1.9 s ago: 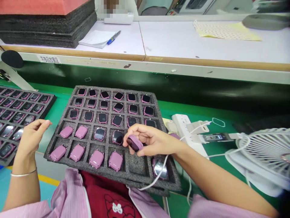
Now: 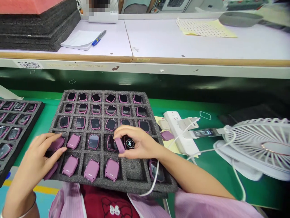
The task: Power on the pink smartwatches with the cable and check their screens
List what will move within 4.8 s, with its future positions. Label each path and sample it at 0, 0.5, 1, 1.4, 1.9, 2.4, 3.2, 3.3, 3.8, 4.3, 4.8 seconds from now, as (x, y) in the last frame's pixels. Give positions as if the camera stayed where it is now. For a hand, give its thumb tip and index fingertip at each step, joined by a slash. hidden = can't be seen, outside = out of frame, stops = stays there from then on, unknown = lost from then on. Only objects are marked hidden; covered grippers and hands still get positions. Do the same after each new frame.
pink smartwatch: (120, 145) (134, 128) (130, 132) (123, 134) (122, 137) (122, 138) (121, 139) stops
right hand: (118, 156)/(116, 142) (138, 139)/(125, 127) (133, 145)/(123, 130) (122, 148)/(119, 132) (121, 149)/(118, 134) (120, 150)/(118, 135) (119, 152)/(117, 137) stops

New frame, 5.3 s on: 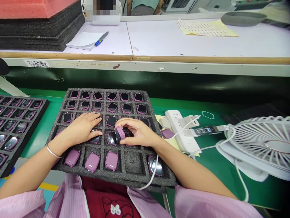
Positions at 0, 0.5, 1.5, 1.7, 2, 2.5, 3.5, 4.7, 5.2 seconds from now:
pink smartwatch: (120, 134) (129, 137) (131, 163) stops
pink smartwatch: (58, 136) (58, 136) (58, 136) (58, 136) (58, 136) (58, 136) hidden (62, 125) (68, 128)
white charging cable: (156, 165) (156, 165) (142, 161) (108, 128) (109, 116) (118, 112) (123, 109) stops
left hand: (101, 133)/(103, 118) (99, 132)/(101, 122) (95, 129)/(100, 119) (94, 130)/(100, 128) (90, 147)/(91, 139) (68, 142)/(74, 133) (71, 122)/(71, 123) (66, 128)/(66, 127) (70, 130)/(73, 128)
right hand: (118, 144)/(117, 131) (129, 150)/(122, 136) (155, 144)/(150, 150) (126, 117)/(123, 118) (118, 123)/(107, 120) (83, 137)/(81, 140) (84, 130)/(85, 132) (84, 130)/(86, 134) (85, 128)/(85, 131)

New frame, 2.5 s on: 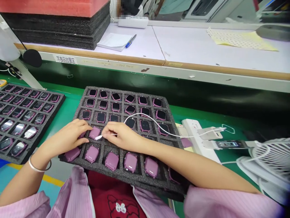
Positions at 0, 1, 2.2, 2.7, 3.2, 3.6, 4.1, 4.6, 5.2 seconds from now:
pink smartwatch: (82, 134) hidden (86, 121) (90, 125) (95, 126) (96, 131) stops
left hand: (87, 138)/(93, 131) (93, 119)/(90, 120) (88, 124)/(87, 123) (90, 127)/(93, 125) (94, 130)/(96, 121) (96, 138)/(101, 125) (96, 137)/(100, 126) stops
right hand: (103, 135)/(102, 138) (102, 129)/(102, 131) (102, 129)/(103, 133) (103, 126)/(103, 130) (101, 126)/(97, 127) (102, 126)/(100, 129) (103, 126)/(102, 130) stops

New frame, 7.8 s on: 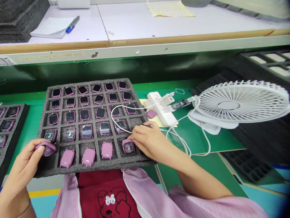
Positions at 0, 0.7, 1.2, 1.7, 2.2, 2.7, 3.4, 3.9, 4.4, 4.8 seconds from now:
pink smartwatch: (129, 147) (128, 147) hidden hidden hidden hidden hidden hidden (112, 146) (112, 146)
pink smartwatch: (46, 148) (47, 146) (45, 146) (43, 148) (43, 149) (47, 149) (48, 150) (47, 156) (43, 156) (42, 155)
pink smartwatch: (106, 150) (106, 150) (106, 150) (107, 147) (106, 149) hidden hidden hidden (100, 151) hidden
pink smartwatch: (88, 157) (88, 157) (88, 157) (88, 157) (88, 157) (88, 160) (90, 151) (90, 151) hidden hidden
white charging cable: (116, 107) (116, 107) (109, 103) (109, 102) (108, 101) (104, 110) (106, 104) (105, 103) (98, 115) (99, 110)
left hand: (43, 145)/(49, 144) (46, 142)/(52, 144) (47, 143)/(51, 141) (46, 146)/(55, 145) (46, 147)/(56, 145) (54, 150)/(58, 145) (55, 150)/(59, 145) (53, 152)/(59, 151) (51, 151)/(55, 150) (51, 151)/(55, 149)
right hand: (133, 137)/(130, 142) (133, 136)/(131, 142) (114, 153)/(118, 160) (114, 140)/(112, 144) (113, 137)/(115, 145) (91, 155)/(91, 159) (94, 143)/(96, 148) (93, 142)/(95, 147) (71, 158)/(75, 165) (76, 146)/(78, 150)

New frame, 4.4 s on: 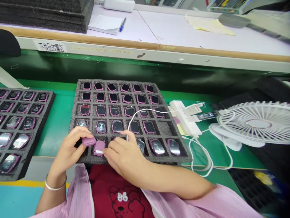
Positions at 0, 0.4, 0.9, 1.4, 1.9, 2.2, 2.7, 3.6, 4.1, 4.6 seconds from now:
pink smartwatch: (89, 141) (88, 141) (86, 134) (88, 136) (90, 138) stops
white charging cable: (141, 110) (139, 107) stops
left hand: (87, 139)/(93, 139) (86, 139)/(92, 137) (88, 137)/(90, 132) (88, 138)/(90, 132) (86, 140)/(91, 132) (86, 140)/(92, 131) (87, 141)/(92, 132) (92, 145)/(91, 131) (93, 146)/(92, 133) (92, 145)/(92, 133)
right hand: (108, 149)/(110, 156) (108, 139)/(108, 143) (104, 139)/(105, 143) (104, 139)/(104, 142) (104, 139)/(104, 142) (104, 139)/(104, 142) (102, 133)/(103, 138) (96, 131)/(96, 135) stops

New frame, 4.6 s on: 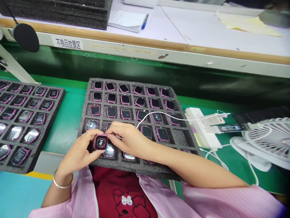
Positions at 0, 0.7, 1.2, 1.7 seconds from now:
pink smartwatch: (101, 142) (101, 143) (90, 147) (89, 146)
white charging cable: (155, 113) (155, 112) (208, 151) (289, 210)
left hand: (102, 147)/(103, 135) (103, 149)/(103, 136) (91, 151)/(90, 139) (98, 159)/(101, 146)

